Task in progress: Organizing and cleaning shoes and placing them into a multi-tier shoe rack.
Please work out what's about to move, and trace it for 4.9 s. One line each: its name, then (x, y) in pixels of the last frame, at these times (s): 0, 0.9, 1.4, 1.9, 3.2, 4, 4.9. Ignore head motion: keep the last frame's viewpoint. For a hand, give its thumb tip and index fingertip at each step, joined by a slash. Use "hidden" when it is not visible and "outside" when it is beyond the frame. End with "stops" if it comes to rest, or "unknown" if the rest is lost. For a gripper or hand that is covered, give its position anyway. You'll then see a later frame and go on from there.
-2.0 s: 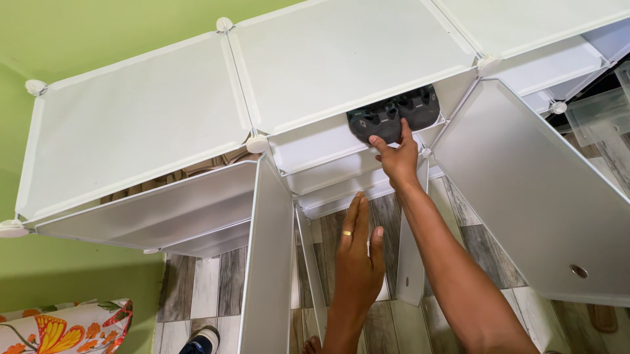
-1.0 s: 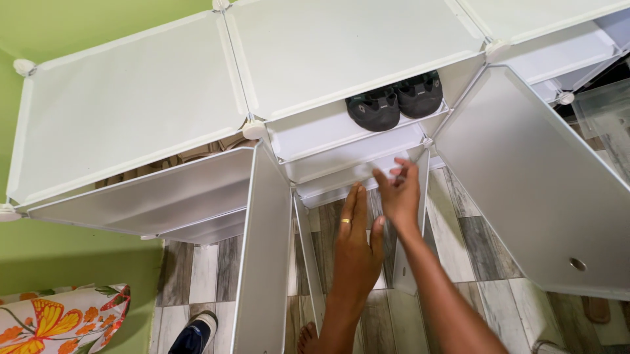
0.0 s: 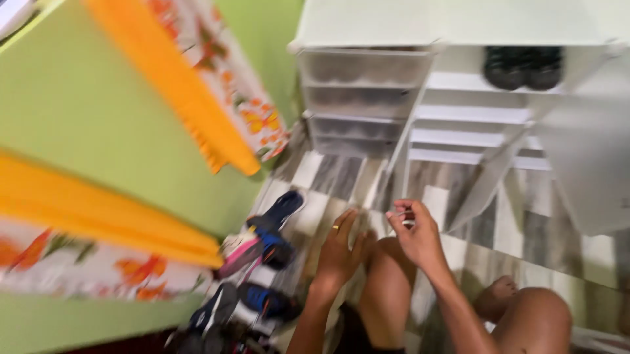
cream sneaker with pink sole: (239, 253) (239, 253) (239, 253) (239, 253) (243, 253) (280, 216) (267, 236)
cream sneaker with pink sole: hidden hidden hidden hidden hidden (203, 272) (229, 256)
left hand: (362, 234)/(353, 212) (236, 328)/(220, 315) (257, 302)/(245, 290) (254, 275)/(241, 266) (258, 278)/(236, 253) (252, 275)/(240, 246) (246, 259)/(238, 246)
right hand: (389, 218)/(397, 206) (270, 276)/(274, 264) (271, 272)/(276, 262) (262, 262)/(263, 250) (255, 254)/(244, 226) (289, 217)/(282, 198) (265, 240)/(257, 220)

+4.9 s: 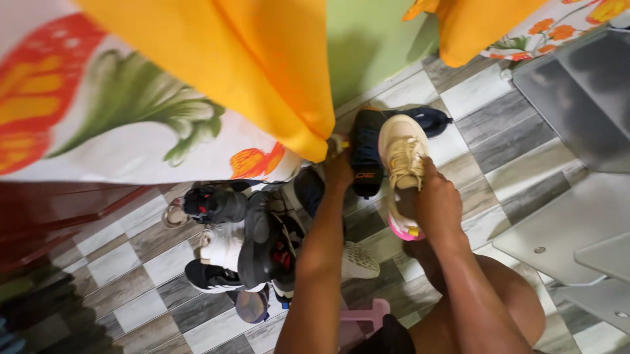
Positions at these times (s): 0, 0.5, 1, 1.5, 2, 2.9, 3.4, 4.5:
cream sneaker with pink sole: (404, 172) (427, 162) outside outside outside outside outside outside
cream sneaker with pink sole: (333, 148) (353, 157) (593, 233) outside outside outside outside outside
left hand: (346, 164)/(348, 145) (369, 174)/(361, 164) outside/(629, 267) outside outside outside outside outside
right hand: (418, 189)/(427, 158) (444, 188)/(457, 151) outside outside outside outside outside outside

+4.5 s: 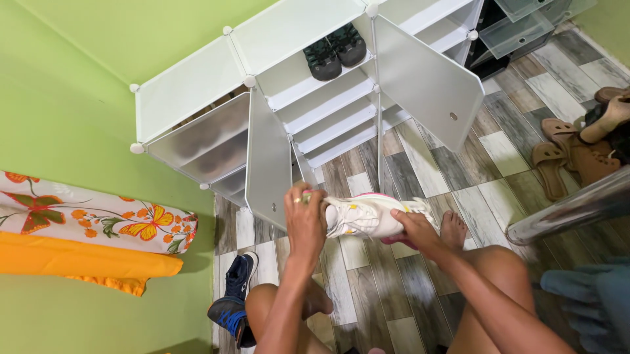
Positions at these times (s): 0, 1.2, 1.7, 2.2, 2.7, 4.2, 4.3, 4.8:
cream sneaker with pink sole: (362, 216) (346, 174) (343, 166) (334, 162) (300, 121) (285, 91) (284, 91) (279, 93)
cream sneaker with pink sole: (411, 216) (410, 202) (407, 197) (399, 205) (365, 135) (340, 103) stops
left hand: (326, 202)/(323, 193) (338, 186)/(320, 166) (331, 177)/(315, 191) (363, 183)/(335, 174) (318, 140)/(284, 138) (310, 115)/(300, 92) (302, 115)/(297, 91) (297, 112)/(291, 92)
right hand: (392, 213)/(384, 227) (389, 189)/(376, 189) (375, 196)/(375, 197) (366, 204)/(369, 198) (356, 154)/(349, 129) (337, 119)/(339, 99) (338, 119)/(340, 98) (335, 115)/(336, 95)

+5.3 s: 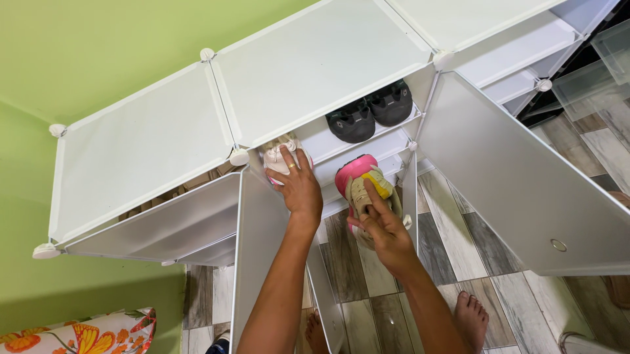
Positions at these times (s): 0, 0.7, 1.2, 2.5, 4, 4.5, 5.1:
cream sneaker with pink sole: (368, 192) (358, 193) (355, 191) (345, 221) (347, 240) (356, 254) (368, 260)
black and dark green shoe: (350, 122) (350, 122) (350, 122) (363, 132) (370, 118) stops
left hand: (304, 181)/(296, 151) (317, 174)/(300, 148) (311, 166)/(296, 142) (338, 217)/(302, 199) (344, 231)/(344, 223) (346, 233)/(346, 225) (363, 244)/(362, 232)
right hand: (364, 217)/(366, 182) (353, 214)/(356, 181) (352, 211)/(354, 178) (368, 162)/(357, 142) (391, 217)/(382, 210) (380, 253)/(367, 220) (396, 241)/(389, 230)

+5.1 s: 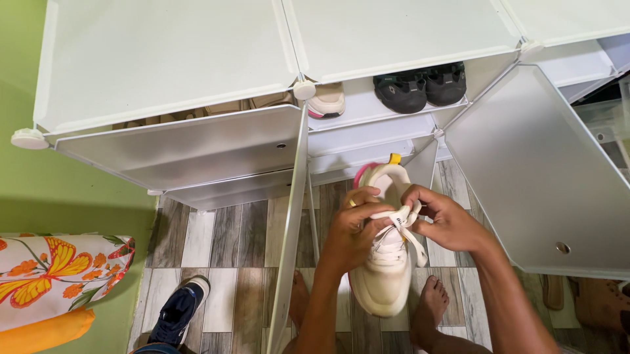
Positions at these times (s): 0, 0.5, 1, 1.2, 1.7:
cream sneaker with pink sole: (326, 101) (326, 101) (326, 101) (328, 104) (318, 89)
cream sneaker with pink sole: (384, 239) (374, 224) (404, 164) (398, 140) (380, 98)
left hand: (388, 222)/(390, 209) (376, 213)/(386, 200) (384, 143)/(386, 134) (352, 119)/(354, 98) (336, 100)/(322, 78)
right hand: (412, 226)/(409, 213) (398, 227)/(385, 201) (392, 222)/(434, 171) (392, 189)/(431, 148) (370, 123)/(381, 100)

